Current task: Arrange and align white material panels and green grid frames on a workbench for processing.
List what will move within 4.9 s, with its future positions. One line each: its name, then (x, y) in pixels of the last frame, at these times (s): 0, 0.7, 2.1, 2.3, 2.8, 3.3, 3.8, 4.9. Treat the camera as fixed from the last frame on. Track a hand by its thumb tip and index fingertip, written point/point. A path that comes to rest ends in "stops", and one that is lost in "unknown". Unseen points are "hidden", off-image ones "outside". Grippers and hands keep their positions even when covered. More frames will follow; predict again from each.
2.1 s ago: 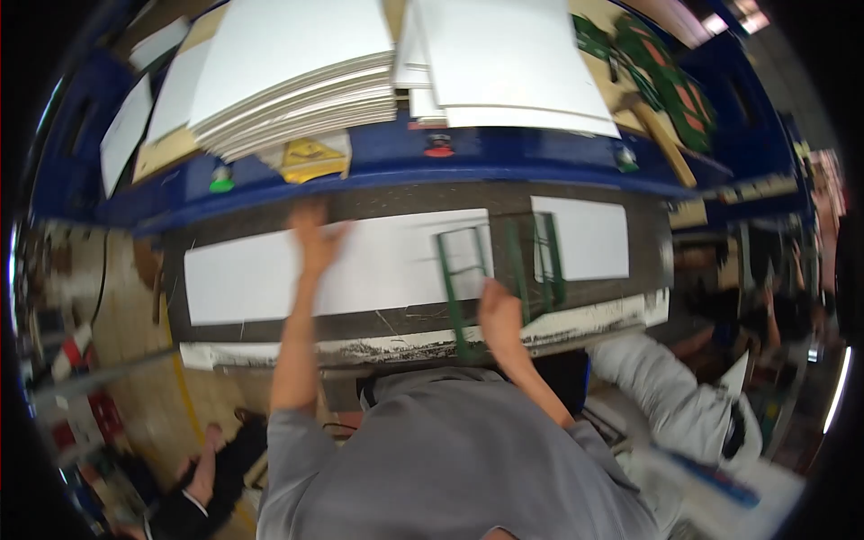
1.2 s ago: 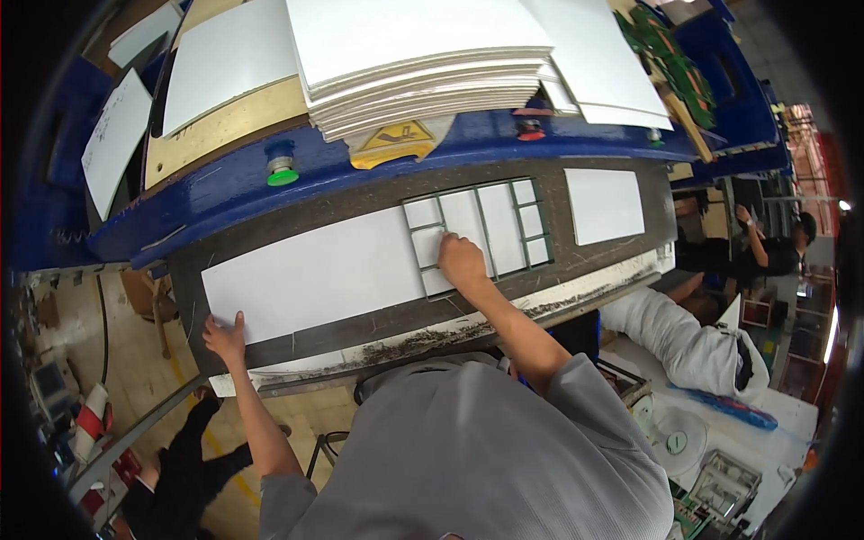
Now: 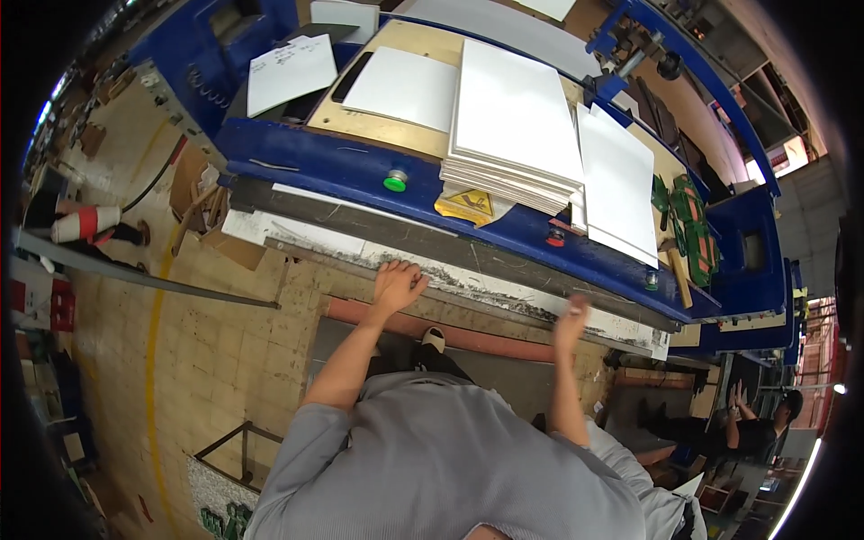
green grid cutting frame: hidden hidden (554, 349) (579, 370) (438, 320) (410, 305) (419, 303) (428, 302)
long white panel: hidden hidden (429, 298) (464, 307) (433, 314) (428, 311) (434, 313) (441, 301)
dark sliding press table: (452, 263) (433, 236) (436, 320) stops
left hand: (426, 279)/(415, 280) (433, 284)/(426, 273) (297, 275)/(291, 259) (336, 281)/(326, 268) (304, 286)/(294, 273) (305, 284)/(295, 269) (301, 286)/(289, 268) (347, 299)/(339, 303)
right hand: (573, 300)/(576, 297) (491, 308)/(506, 301) (556, 342)/(545, 361) (576, 357)/(566, 380) (409, 320)/(409, 336) (378, 293)/(378, 308) (371, 300)/(371, 307) (458, 344)/(462, 353)

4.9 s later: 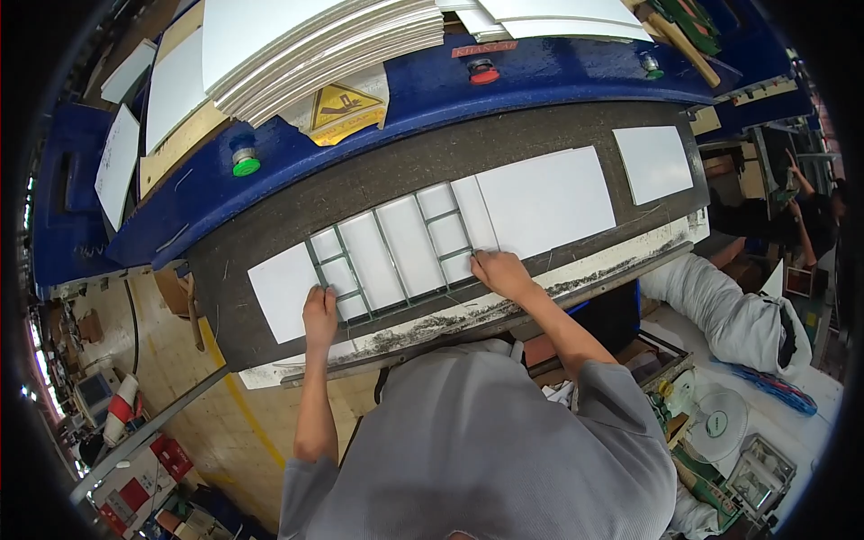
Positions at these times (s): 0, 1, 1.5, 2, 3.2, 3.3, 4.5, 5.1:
green grid cutting frame: (393, 254) (380, 259) (361, 225) (320, 233) (320, 233) (320, 233) (432, 279) (711, 248)
long white panel: (439, 240) (439, 240) (439, 240) (439, 240) (439, 240) (439, 240) (379, 272) (480, 268)
dark sliding press table: (452, 240) (452, 240) (421, 232) (397, 200) (394, 177) (394, 180) (466, 217) (466, 217)
left hand: (330, 289)/(328, 297) (333, 287)/(331, 297) (318, 266)/(316, 283) (346, 258)/(343, 264) (347, 251)/(337, 243) (348, 257)/(338, 249) (357, 265)/(329, 236) (354, 281)/(335, 267)
right hand: (472, 261)/(483, 266) (475, 251)/(490, 264) (465, 220)/(492, 231) (251, 178)/(288, 186) (445, 229)/(449, 210) (446, 236)/(451, 217) (481, 256)/(476, 274) (702, 249)/(693, 271)

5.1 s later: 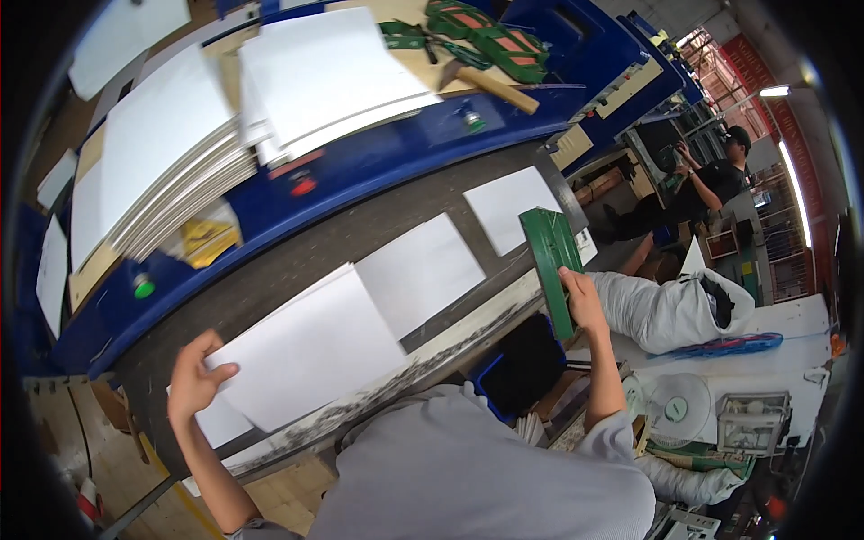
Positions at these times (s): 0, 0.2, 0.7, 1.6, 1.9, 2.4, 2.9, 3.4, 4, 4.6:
green grid cutting frame: (553, 267) (588, 235) (576, 234) (574, 256) (572, 257) (571, 261) (562, 252) (554, 248) (554, 248) (544, 247)
long white panel: (311, 348) (423, 273) (430, 276) (528, 213) (529, 216) (527, 223) (487, 205) (384, 255) (373, 272) (305, 77)
white rectangular panel: (508, 207) (508, 207) (508, 207) (521, 223) (520, 227) (520, 234) (477, 214) (380, 261) (371, 275) (312, 80)
left hand: (235, 374)/(218, 363) (339, 311)/(328, 298) (377, 321)/(344, 287) (477, 215)/(466, 198) (484, 226)/(465, 213) (496, 233)/(477, 225) (425, 249)/(421, 222) (322, 306)/(298, 274) (333, 301)/(311, 272) (271, 79)/(239, 40)
right hand: (562, 270)/(562, 294) (590, 240)/(589, 261) (561, 267)/(567, 273) (555, 298)/(561, 299) (555, 297)/(559, 297) (562, 295)/(566, 294) (545, 278)/(551, 282) (418, 242)/(417, 218) (413, 253)/(430, 233) (529, 255)/(541, 249)

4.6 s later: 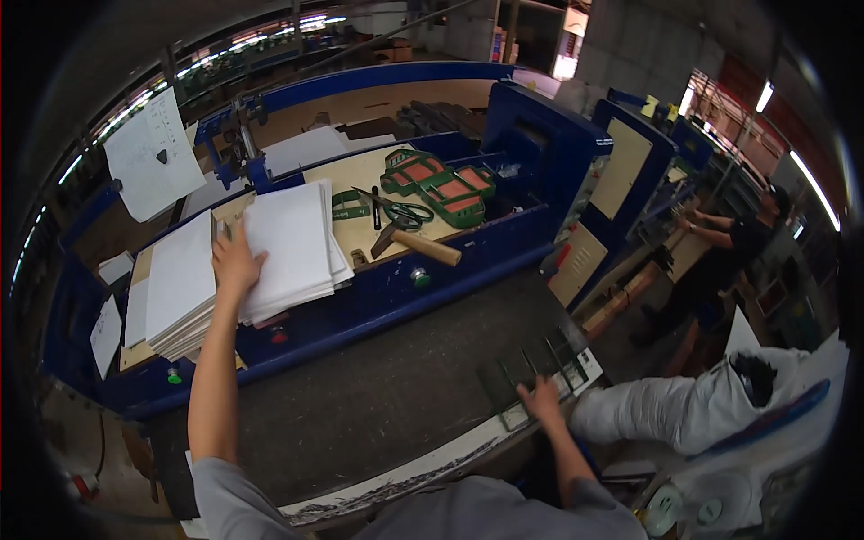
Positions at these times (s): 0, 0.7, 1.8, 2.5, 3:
green grid cutting frame: (536, 375) (577, 347) (267, 248) stops
dark sliding press table: (385, 412) (385, 412) (385, 412) (372, 410) (328, 362)
left hand: (264, 249)/(238, 217) (308, 371)/(289, 362) (123, 324)/(118, 312) (272, 506)/(267, 507) (283, 539)/(285, 530)
right hand: (516, 386)/(532, 378) (574, 357)/(572, 362) (342, 324)/(348, 296) (367, 491)/(365, 476) (289, 437)/(280, 421)

